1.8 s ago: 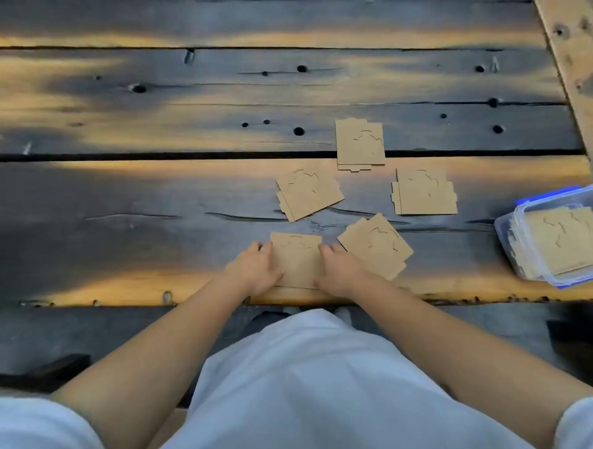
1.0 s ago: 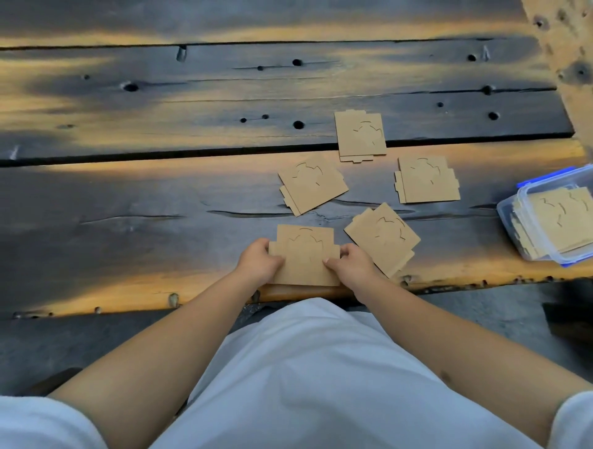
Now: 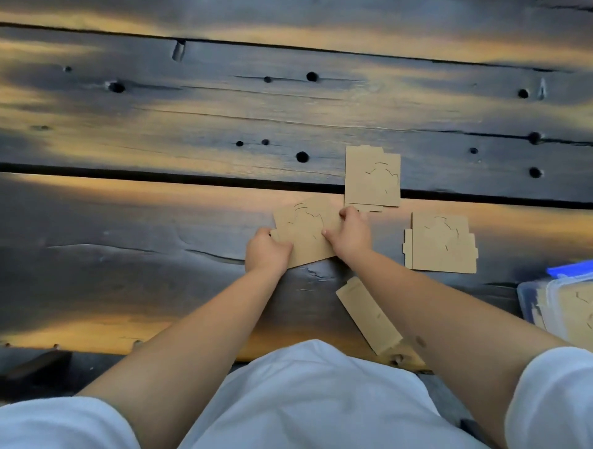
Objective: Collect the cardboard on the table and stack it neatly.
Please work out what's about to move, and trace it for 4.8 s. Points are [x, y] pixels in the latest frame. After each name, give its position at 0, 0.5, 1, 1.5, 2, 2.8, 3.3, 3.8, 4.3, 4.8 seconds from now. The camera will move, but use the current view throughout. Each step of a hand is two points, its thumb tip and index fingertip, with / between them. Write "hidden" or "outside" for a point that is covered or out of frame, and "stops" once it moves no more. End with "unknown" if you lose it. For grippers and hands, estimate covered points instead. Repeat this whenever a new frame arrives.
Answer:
flat brown cardboard piece: [306, 235] [306, 244] [325, 252] [413, 257] [443, 247] [409, 250] [384, 298] [376, 316] [382, 308] [385, 241]
left hand: [287, 243]/[278, 236] [290, 248]/[273, 242] [308, 252]/[297, 234] [390, 253]/[385, 231] [422, 250]/[414, 241] [382, 249]/[372, 235] [355, 298]/[350, 283] [357, 321]/[336, 292] [366, 304]/[351, 294] [368, 233]/[352, 219]
right hand: [324, 229]/[340, 214] [319, 243]/[337, 234] [344, 254]/[357, 231] [434, 259]/[452, 244] [460, 249]/[475, 234] [426, 254]/[436, 241] [404, 305]/[416, 285] [396, 316]/[410, 297] [396, 309]/[408, 296] [397, 245]/[410, 237]

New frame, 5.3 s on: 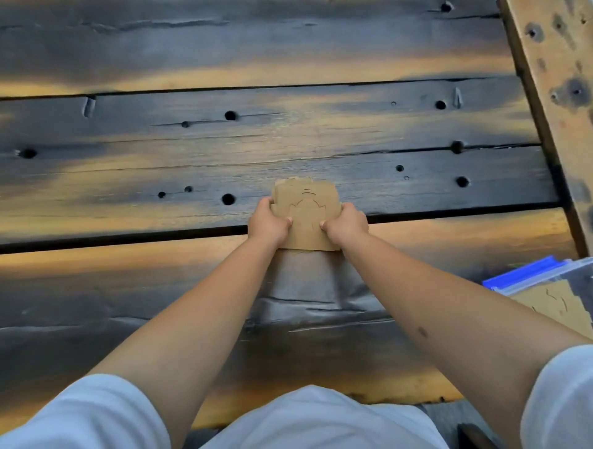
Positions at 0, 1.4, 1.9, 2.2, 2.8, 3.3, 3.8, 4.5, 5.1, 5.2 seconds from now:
flat brown cardboard piece: [309, 219] [282, 367] [285, 370] [284, 381] [283, 364] [274, 374] [276, 366] [271, 356] [259, 363] [259, 368]
flat brown cardboard piece: hidden hidden [281, 337] [278, 346] [261, 354] hidden hidden hidden hidden hidden
left hand: [291, 216]/[278, 202] [258, 369]/[261, 356] [266, 387]/[256, 348] [270, 384]/[262, 352] [231, 356]/[241, 346] [216, 369]/[232, 361] [252, 374]/[238, 355] [238, 364]/[231, 353] [227, 373]/[223, 364] [232, 381]/[226, 368]
right hand: [320, 220]/[338, 212] [302, 370]/[311, 357] [296, 376]/[305, 354] [300, 376]/[303, 353] [303, 375]/[305, 356] [297, 378]/[299, 344] [292, 372]/[304, 356] [295, 360]/[304, 343] [285, 364]/[291, 347] [285, 367]/[292, 352]

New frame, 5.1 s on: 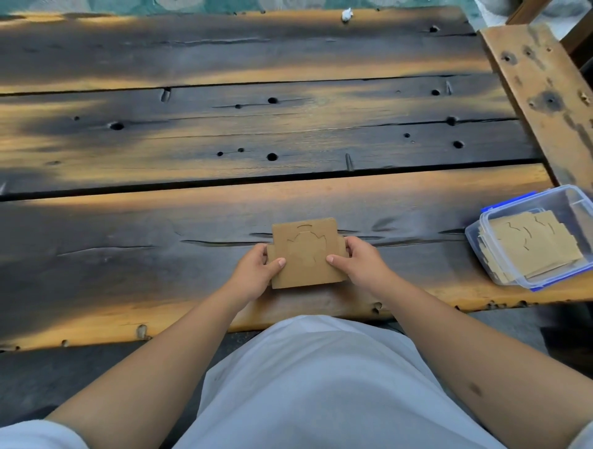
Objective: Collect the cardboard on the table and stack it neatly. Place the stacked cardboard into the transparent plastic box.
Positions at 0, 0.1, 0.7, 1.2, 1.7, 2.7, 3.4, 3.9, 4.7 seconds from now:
flat brown cardboard piece: [307, 254] [308, 255] [318, 259] [360, 263] [506, 254] [579, 231] [552, 234] [549, 233] [591, 240]
left hand: [283, 258]/[279, 254] [289, 259]/[282, 253] [298, 262]/[287, 250] [334, 266]/[323, 251] [460, 256]/[443, 240] [551, 238]/[515, 228] [517, 248]/[487, 230] [501, 251]/[477, 231] [530, 248]/[510, 203]
right hand: [327, 255]/[331, 246] [328, 256]/[333, 247] [332, 263]/[340, 250] [365, 269]/[374, 255] [494, 262]/[498, 252] [555, 238]/[562, 231] [533, 247]/[546, 238] [532, 246]/[539, 215] [529, 241]/[549, 204]

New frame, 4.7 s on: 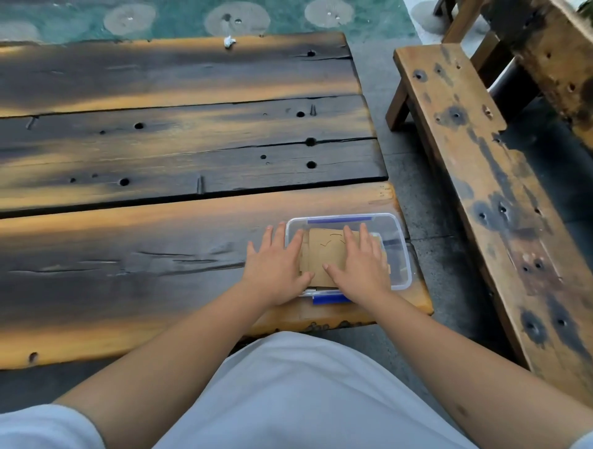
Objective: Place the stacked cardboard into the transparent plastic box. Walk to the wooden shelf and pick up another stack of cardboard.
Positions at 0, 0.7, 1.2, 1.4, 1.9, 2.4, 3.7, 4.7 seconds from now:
left hand: [312, 271]/[300, 226] [239, 275]/[213, 218] [194, 276]/[171, 215] [187, 271]/[170, 211] [216, 267]/[215, 211] [326, 300]/[334, 237] outside outside
right hand: [325, 262]/[348, 225] [237, 283]/[261, 219] [210, 288]/[239, 217] [202, 283]/[239, 214] [209, 286]/[265, 224] [323, 323]/[392, 271] outside outside

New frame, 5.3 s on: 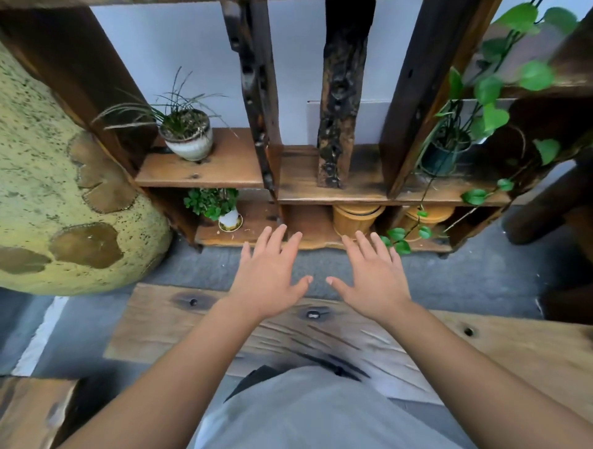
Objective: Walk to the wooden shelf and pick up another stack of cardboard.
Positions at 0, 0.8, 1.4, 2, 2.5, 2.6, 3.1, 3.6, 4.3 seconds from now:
left hand: [310, 274]/[297, 230] [283, 217]/[274, 174] [310, 79]/[294, 20] outside outside outside outside outside outside
right hand: [328, 274]/[346, 233] [301, 224]/[321, 185] [324, 89]/[347, 28] outside outside outside outside outside outside

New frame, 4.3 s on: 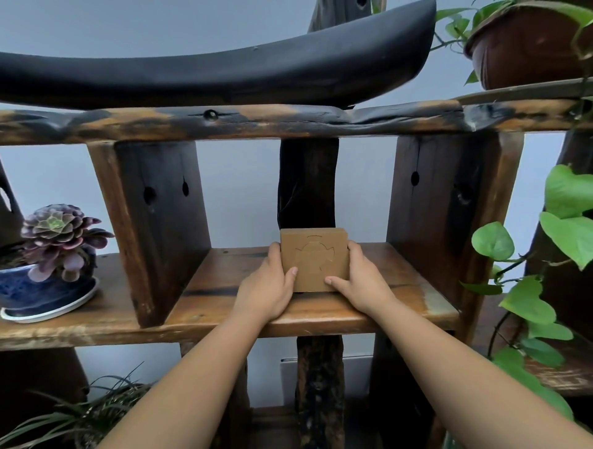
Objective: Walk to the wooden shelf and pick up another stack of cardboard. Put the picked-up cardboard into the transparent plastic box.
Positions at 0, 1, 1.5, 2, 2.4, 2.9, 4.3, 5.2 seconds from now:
stack of brown cardboard: [314, 260] [322, 290] [325, 306] [308, 352] [213, 433] outside hidden hidden
left hand: [294, 264]/[281, 246] [295, 294]/[280, 281] [298, 324]/[274, 295] [279, 375]/[255, 345] outside/[140, 446] unknown
right hand: [324, 277]/[341, 242] [345, 304]/[351, 281] [353, 322]/[359, 291] [339, 369]/[344, 331] outside/[260, 395] outside unknown

